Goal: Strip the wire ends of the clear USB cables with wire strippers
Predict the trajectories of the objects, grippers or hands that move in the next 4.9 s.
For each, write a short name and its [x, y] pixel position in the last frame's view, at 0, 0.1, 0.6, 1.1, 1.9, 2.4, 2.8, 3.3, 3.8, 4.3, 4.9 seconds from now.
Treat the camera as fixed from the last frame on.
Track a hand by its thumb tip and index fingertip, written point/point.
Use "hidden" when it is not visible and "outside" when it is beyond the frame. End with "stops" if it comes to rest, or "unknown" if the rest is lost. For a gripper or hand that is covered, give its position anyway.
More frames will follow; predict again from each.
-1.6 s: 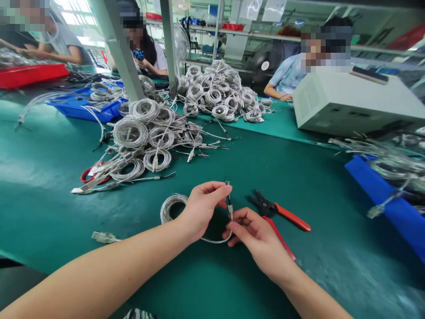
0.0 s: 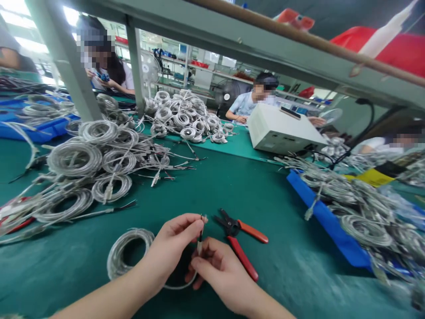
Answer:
coiled clear USB cable: [131, 253] [133, 254] [133, 257] [134, 254] [136, 256] [134, 253] [132, 252] [133, 252] [134, 253] [133, 251] [120, 251]
left hand: [205, 219]/[206, 221] [213, 228]/[214, 223] [212, 239]/[218, 242] [215, 244]/[216, 240] [215, 240]/[215, 252] [215, 246]/[216, 240] [209, 248]/[209, 264] [210, 239]/[210, 260] [212, 240]/[210, 257] [205, 224]/[204, 235] [195, 213]/[196, 223]
right hand: [189, 254]/[194, 259] [197, 242]/[197, 253] [222, 220]/[217, 234] [233, 214]/[228, 221] [228, 218]/[224, 220] [223, 232]/[220, 235] [213, 238]/[210, 244] [213, 238]/[212, 247] [215, 240]/[211, 238] [209, 240]/[204, 233] [179, 265]/[172, 272]

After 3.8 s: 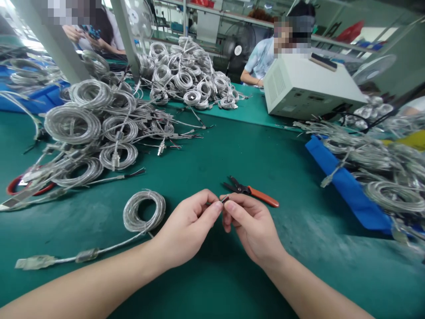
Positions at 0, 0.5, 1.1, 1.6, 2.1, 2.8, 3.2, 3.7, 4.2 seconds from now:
coiled clear USB cable: [144, 211] [144, 209] [130, 208] [178, 231] [182, 232] [181, 233] [182, 235] [185, 239] [188, 256]
left hand: [223, 201]/[222, 217] [216, 186]/[214, 197] [204, 174]/[205, 184] [200, 167]/[203, 176] [200, 169]/[203, 176] [200, 171]/[203, 173] [202, 172]/[204, 171] [217, 189]/[219, 191] [223, 202]/[224, 215]
right hand: [227, 201]/[222, 200] [220, 202]/[214, 195] [190, 222]/[184, 228] [209, 213]/[208, 226] [204, 213]/[206, 226] [204, 217]/[208, 232] [205, 215]/[208, 229] [214, 208]/[217, 225] [232, 194]/[231, 195]

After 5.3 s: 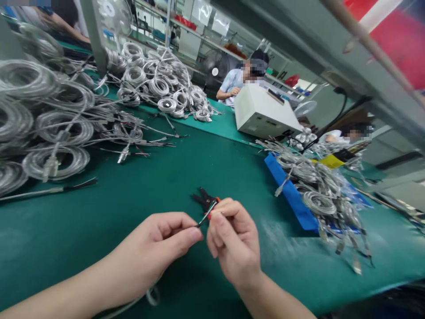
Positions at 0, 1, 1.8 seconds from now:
coiled clear USB cable: [147, 296] [138, 293] [141, 295]
left hand: [205, 226]/[199, 245] [191, 219]/[198, 237] [190, 221]/[192, 235]
right hand: [215, 213]/[214, 223] [192, 215]/[187, 216] [195, 213]/[193, 223]

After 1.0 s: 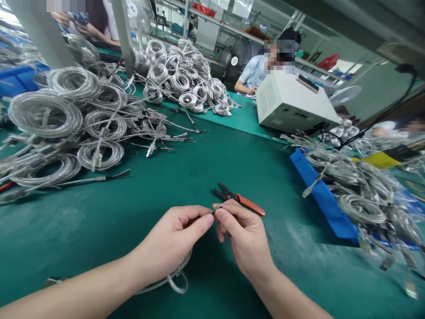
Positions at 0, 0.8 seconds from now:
right hand: [218, 209]/[213, 210] [221, 207]/[219, 218]

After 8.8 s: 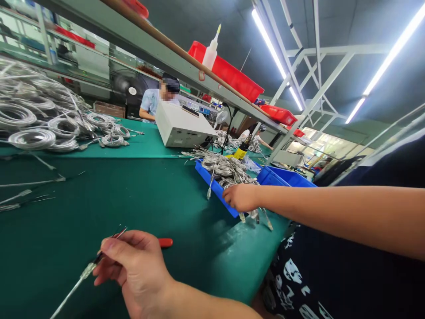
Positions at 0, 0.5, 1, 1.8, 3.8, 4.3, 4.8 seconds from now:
right hand: [102, 241]/[113, 243] [105, 238]/[116, 243] [109, 238]/[115, 236] [86, 250]/[84, 246] unknown

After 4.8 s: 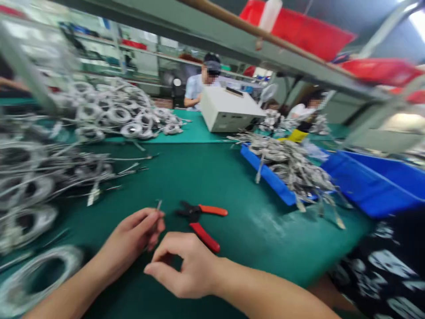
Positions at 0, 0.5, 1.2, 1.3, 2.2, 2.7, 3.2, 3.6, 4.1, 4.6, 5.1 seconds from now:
coiled clear USB cable: [39, 282] [8, 295] [10, 307] [11, 304] [13, 300] outside outside outside outside outside [6, 303]
left hand: [159, 213]/[160, 219] [160, 215]/[160, 220] [158, 214]/[162, 217] [159, 216]/[160, 223] [162, 221]/[163, 234] [109, 180]/[118, 182] [18, 154]/[36, 157] [3, 153]/[20, 157] [159, 225]/[162, 230] [163, 223]/[164, 227] [161, 223]/[162, 227]

